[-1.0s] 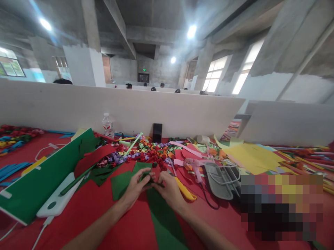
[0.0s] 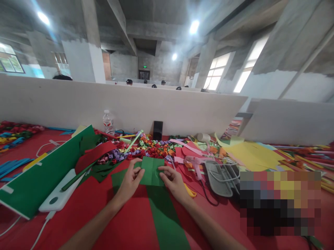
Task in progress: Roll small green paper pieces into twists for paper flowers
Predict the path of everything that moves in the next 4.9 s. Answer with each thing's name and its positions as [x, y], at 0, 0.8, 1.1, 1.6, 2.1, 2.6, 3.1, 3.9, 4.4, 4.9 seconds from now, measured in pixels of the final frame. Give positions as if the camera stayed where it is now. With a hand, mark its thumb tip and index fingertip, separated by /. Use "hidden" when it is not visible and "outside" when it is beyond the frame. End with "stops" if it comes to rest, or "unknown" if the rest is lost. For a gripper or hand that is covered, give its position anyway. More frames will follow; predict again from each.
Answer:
small green paper square: [152, 172] [152, 172] [152, 177] [153, 182] [151, 185] [151, 186] [152, 188] [152, 196] [141, 171] [149, 182]
left hand: [145, 170]/[144, 162] [146, 173]/[146, 169] [145, 173]/[146, 173] [151, 176]/[148, 181] [150, 173]/[148, 179] [150, 173]/[148, 181] [150, 175]/[149, 182] [152, 178]/[152, 181] [135, 160]/[134, 161] [145, 169]/[145, 168]
right hand: [161, 173]/[158, 170] [160, 174]/[159, 171] [161, 173]/[159, 173] [154, 177]/[153, 176] [153, 178]/[156, 185] [152, 179]/[156, 185] [154, 175]/[156, 181] [151, 185]/[153, 183] [157, 178]/[158, 183] [152, 178]/[152, 180]

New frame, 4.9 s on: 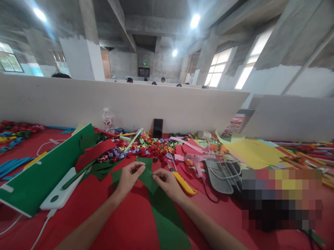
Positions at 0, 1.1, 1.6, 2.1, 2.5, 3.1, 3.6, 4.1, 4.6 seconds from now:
small green paper square: [149, 180] [151, 178] [145, 171] [150, 173] [155, 176] [151, 175] [148, 176] [151, 176] [151, 173]
left hand: [145, 167]/[145, 166] [150, 173]/[150, 169] [144, 166]/[142, 170] [152, 175]/[153, 169] [151, 176]/[146, 182] [147, 168]/[155, 175] [151, 175]/[152, 169] [146, 170]/[149, 166] [147, 169]/[148, 166]
right hand: [152, 176]/[152, 178] [155, 175]/[155, 170] [163, 168]/[160, 170] [156, 176]/[154, 177] [157, 171]/[159, 171] [160, 169]/[159, 176] [161, 174]/[154, 174] [158, 172]/[157, 167] [158, 174]/[157, 168]

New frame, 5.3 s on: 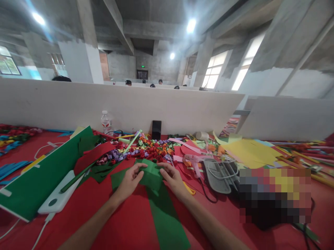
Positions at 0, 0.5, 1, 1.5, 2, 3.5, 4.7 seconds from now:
left hand: [145, 171]/[147, 167] [145, 173]/[145, 168] [143, 171]/[144, 169] [143, 170]/[144, 169] [147, 174]/[147, 175] [144, 168]/[143, 171] [147, 173]/[143, 160]
right hand: [160, 170]/[157, 166] [159, 173]/[158, 168] [159, 173]/[157, 168] [160, 171]/[159, 168] [155, 175]/[152, 171] [160, 170]/[157, 168] [163, 180]/[152, 178]

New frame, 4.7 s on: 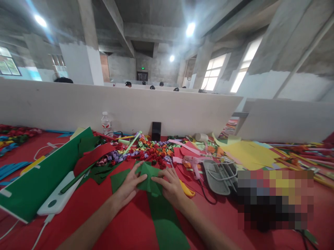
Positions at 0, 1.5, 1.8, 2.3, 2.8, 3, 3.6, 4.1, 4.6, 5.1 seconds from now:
small green paper square: [150, 179] [151, 177] [152, 176] [151, 177] [149, 189] [152, 182] [153, 182] [155, 186] [156, 189] [154, 183]
left hand: [147, 174]/[144, 161] [146, 175]/[146, 169] [145, 174]/[146, 172] [144, 172]/[145, 172] [148, 174]/[146, 177] [152, 181]/[144, 187] [151, 179]/[149, 185] [153, 183]/[149, 189] [154, 185]/[150, 191] [152, 180]/[149, 186]
right hand: [163, 181]/[152, 179] [159, 177]/[157, 170] [160, 174]/[158, 172] [162, 171]/[160, 172] [151, 184]/[151, 185] [154, 177]/[155, 181] [153, 179]/[158, 183] [155, 174]/[158, 180] [159, 169]/[157, 174] [155, 175]/[158, 182]

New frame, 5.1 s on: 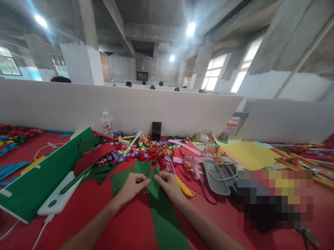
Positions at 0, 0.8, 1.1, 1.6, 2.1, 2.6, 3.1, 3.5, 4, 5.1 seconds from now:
small green paper square: [154, 183] [154, 188] [154, 188] [153, 186] [148, 195] [143, 185] [139, 176] [151, 188] [138, 171] [145, 172]
left hand: [152, 180]/[148, 186] [152, 181]/[149, 189] [152, 182]/[149, 188] [151, 179]/[148, 186] [151, 177]/[151, 180] [144, 169]/[144, 168] [131, 161]/[132, 160] [151, 172]/[151, 175] [132, 155]/[132, 154] [145, 166]/[144, 170]
right hand: [155, 175]/[158, 182] [159, 171]/[158, 177] [159, 170]/[158, 175] [156, 172]/[156, 178] [148, 183]/[154, 193] [148, 184]/[153, 195] [154, 183]/[152, 193] [152, 176]/[149, 178] [157, 175]/[155, 181] [156, 173]/[155, 180]

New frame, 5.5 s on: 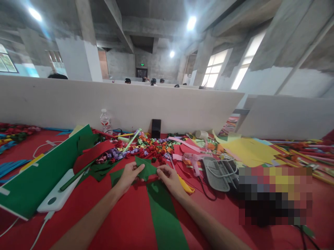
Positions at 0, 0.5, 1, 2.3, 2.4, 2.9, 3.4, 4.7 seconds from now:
small green paper square: [147, 169] [149, 170] [146, 167] [152, 172] [151, 172] [150, 172] [152, 175] [152, 178]
left hand: [146, 165]/[146, 166] [151, 170]/[148, 175] [151, 171]/[151, 167] [152, 170]/[153, 172] [152, 169]/[152, 170] [150, 168]/[150, 168] [152, 171]/[152, 174] [153, 173]/[151, 176]
right hand: [157, 170]/[156, 172] [159, 170]/[158, 169] [153, 179]/[151, 168] [157, 172]/[152, 165] [156, 174]/[151, 163] [158, 169]/[155, 163] [155, 171]/[156, 175] [154, 171]/[154, 176]

